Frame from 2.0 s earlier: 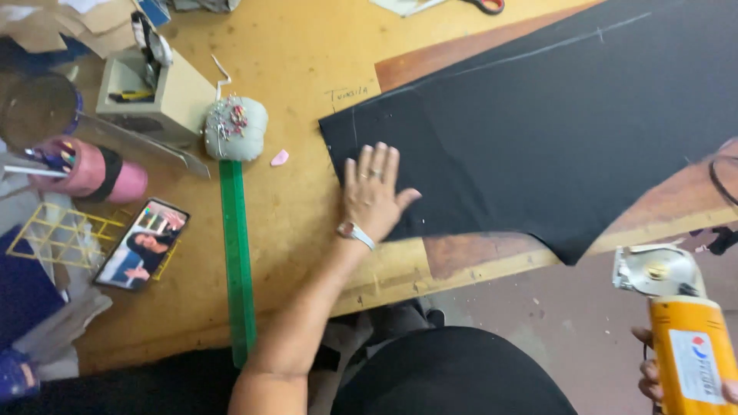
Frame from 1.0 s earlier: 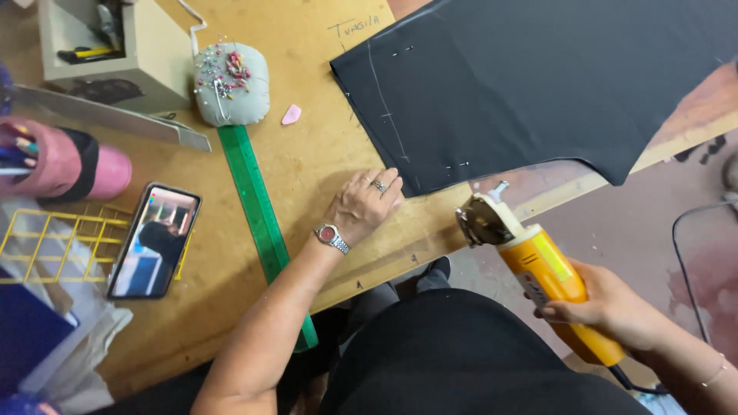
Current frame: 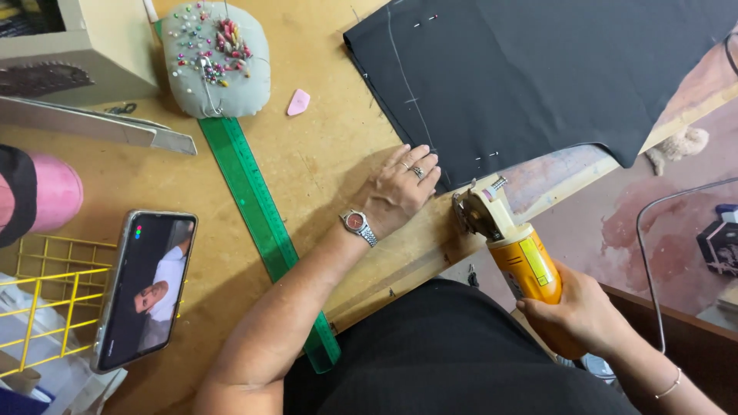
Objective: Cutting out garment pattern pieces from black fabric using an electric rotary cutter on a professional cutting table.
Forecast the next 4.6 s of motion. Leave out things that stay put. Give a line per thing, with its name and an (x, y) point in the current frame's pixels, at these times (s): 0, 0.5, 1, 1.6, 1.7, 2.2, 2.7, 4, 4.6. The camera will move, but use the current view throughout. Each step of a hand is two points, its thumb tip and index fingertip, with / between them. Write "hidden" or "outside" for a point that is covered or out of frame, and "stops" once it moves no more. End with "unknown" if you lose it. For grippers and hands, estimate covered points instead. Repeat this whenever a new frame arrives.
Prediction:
yellow electric rotary cutter: (522, 261) (514, 252) (515, 252) (507, 242) (506, 239) (493, 207) (479, 171) (534, 60) (626, 228)
tapered black fabric strip: hidden hidden hidden hidden hidden hidden hidden (400, 103) (350, 77)
left hand: (431, 174)/(439, 171) (410, 162)/(426, 158) (432, 187)/(434, 167) (407, 134)/(398, 100) (407, 134)/(398, 99) (409, 134)/(378, 72) (407, 135)/(375, 72) (406, 112)/(385, 76) (434, 152)/(436, 123)
right hand: (520, 302)/(530, 282) (506, 289)/(516, 266) (507, 290)/(517, 269) (498, 281)/(510, 259) (496, 276)/(508, 255) (480, 251)/(496, 239) (458, 214)/(478, 202) (551, 112)/(501, 87) (653, 272)/(590, 230)

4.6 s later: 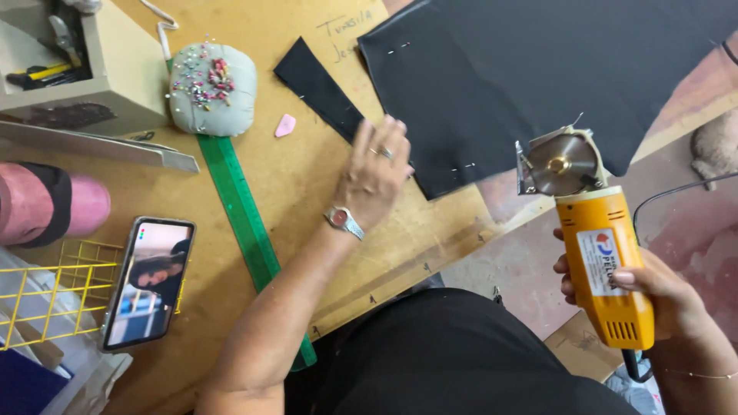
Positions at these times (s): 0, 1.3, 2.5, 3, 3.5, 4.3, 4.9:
yellow electric rotary cutter: (595, 233) (685, 296) (546, 206) (546, 198) (548, 197) (536, 194) (515, 160)
large black fabric panel: (553, 69) (703, 10) (581, 47) stops
tapered black fabric strip: (330, 101) (331, 117) stops
left hand: (410, 165)/(407, 138) (675, 127)/(684, 89) (503, 83)/(510, 72) (505, 83)/(508, 76) (506, 86)/(511, 75) (506, 85)/(512, 76) (503, 80)/(517, 53)
right hand: (618, 276)/(565, 237) outside/(711, 309) (523, 213)/(522, 220) (523, 206)/(526, 212) (525, 204)/(532, 208) (513, 201)/(519, 207) (491, 169)/(502, 175)

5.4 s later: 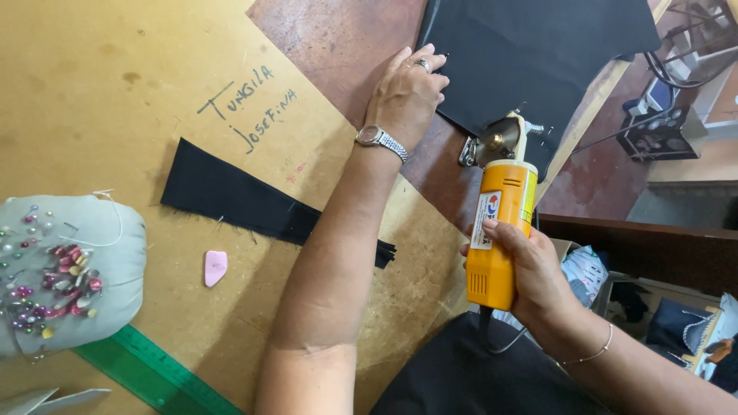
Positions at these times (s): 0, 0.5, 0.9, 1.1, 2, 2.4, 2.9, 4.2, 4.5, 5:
yellow electric rotary cutter: (505, 202) (511, 225) (580, 275) (616, 276) (614, 303) (606, 303) (600, 296) (556, 254) (549, 242) (541, 235)
large black fabric panel: (530, 55) (530, 55) (546, 59) (549, 62) (576, 51) (559, 55) (550, 55) (539, 72) (520, 76) (520, 76)
left hand: (435, 93)/(442, 59) (436, 94)/(441, 57) (461, 132)/(461, 147) (457, 116)/(466, 128) (457, 103)/(466, 94) (463, 108)/(464, 101) (458, 95)/(461, 112) (473, 125)/(470, 127) (471, 122)/(465, 129) (452, 114)/(462, 131)
right hand: (491, 222)/(491, 214) (500, 248)/(492, 237) (590, 303)/(550, 290) (624, 302)/(595, 288) (623, 323)/(598, 311) (614, 321)/(589, 311) (602, 314)/(574, 303) (548, 279)/(541, 269) (536, 263)/(529, 253) (527, 255)/(524, 245)

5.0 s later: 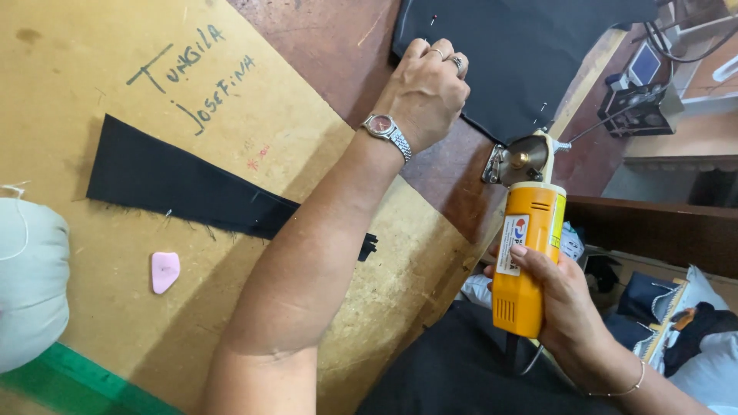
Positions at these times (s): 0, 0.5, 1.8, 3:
yellow electric rotary cutter: (532, 225) (531, 220) (504, 223) (497, 198)
large black fabric panel: (513, 48) (513, 48) (513, 48) (517, 29)
left hand: (438, 89)/(448, 109) (442, 93)/(447, 110) (426, 55)/(433, 62) (433, 66)/(445, 87)
right hand: (517, 248)/(513, 234) (516, 242)/(513, 226) (492, 250)/(486, 233) (482, 225)/(480, 209)

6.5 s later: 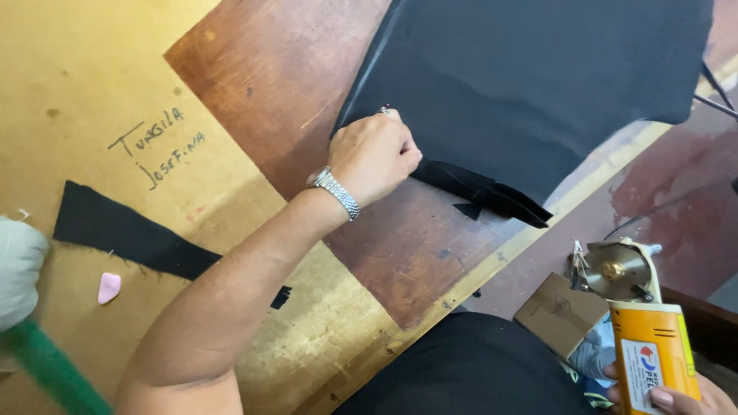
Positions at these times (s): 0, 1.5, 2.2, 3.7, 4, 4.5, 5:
large black fabric panel: (530, 75) outside hidden (466, 78) stops
left hand: (407, 156)/(402, 173) (592, 164)/(595, 162) unknown

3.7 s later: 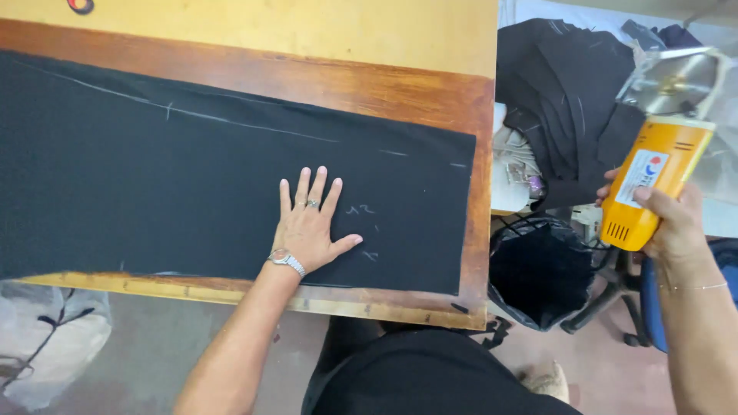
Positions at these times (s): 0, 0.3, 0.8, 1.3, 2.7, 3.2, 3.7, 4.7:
yellow electric rotary cutter: (660, 156) (595, 181) (581, 179) (573, 166) (535, 160) (501, 154) (466, 147) (407, 131)
left hand: (360, 235)/(338, 178) (375, 242)/(354, 184) (465, 203)/(457, 156) (467, 201)/(433, 151) (430, 224)/(378, 173) (430, 225)/(374, 175) (428, 224)/(372, 175) (421, 229)/(377, 181)
right hand: (632, 192)/(637, 157) (598, 219)/(588, 187) (600, 213)/(582, 186) (599, 192)/(570, 163) (561, 187)/(532, 157) (521, 181)/(500, 152) (482, 175)/(465, 146) (421, 160)/(413, 138)

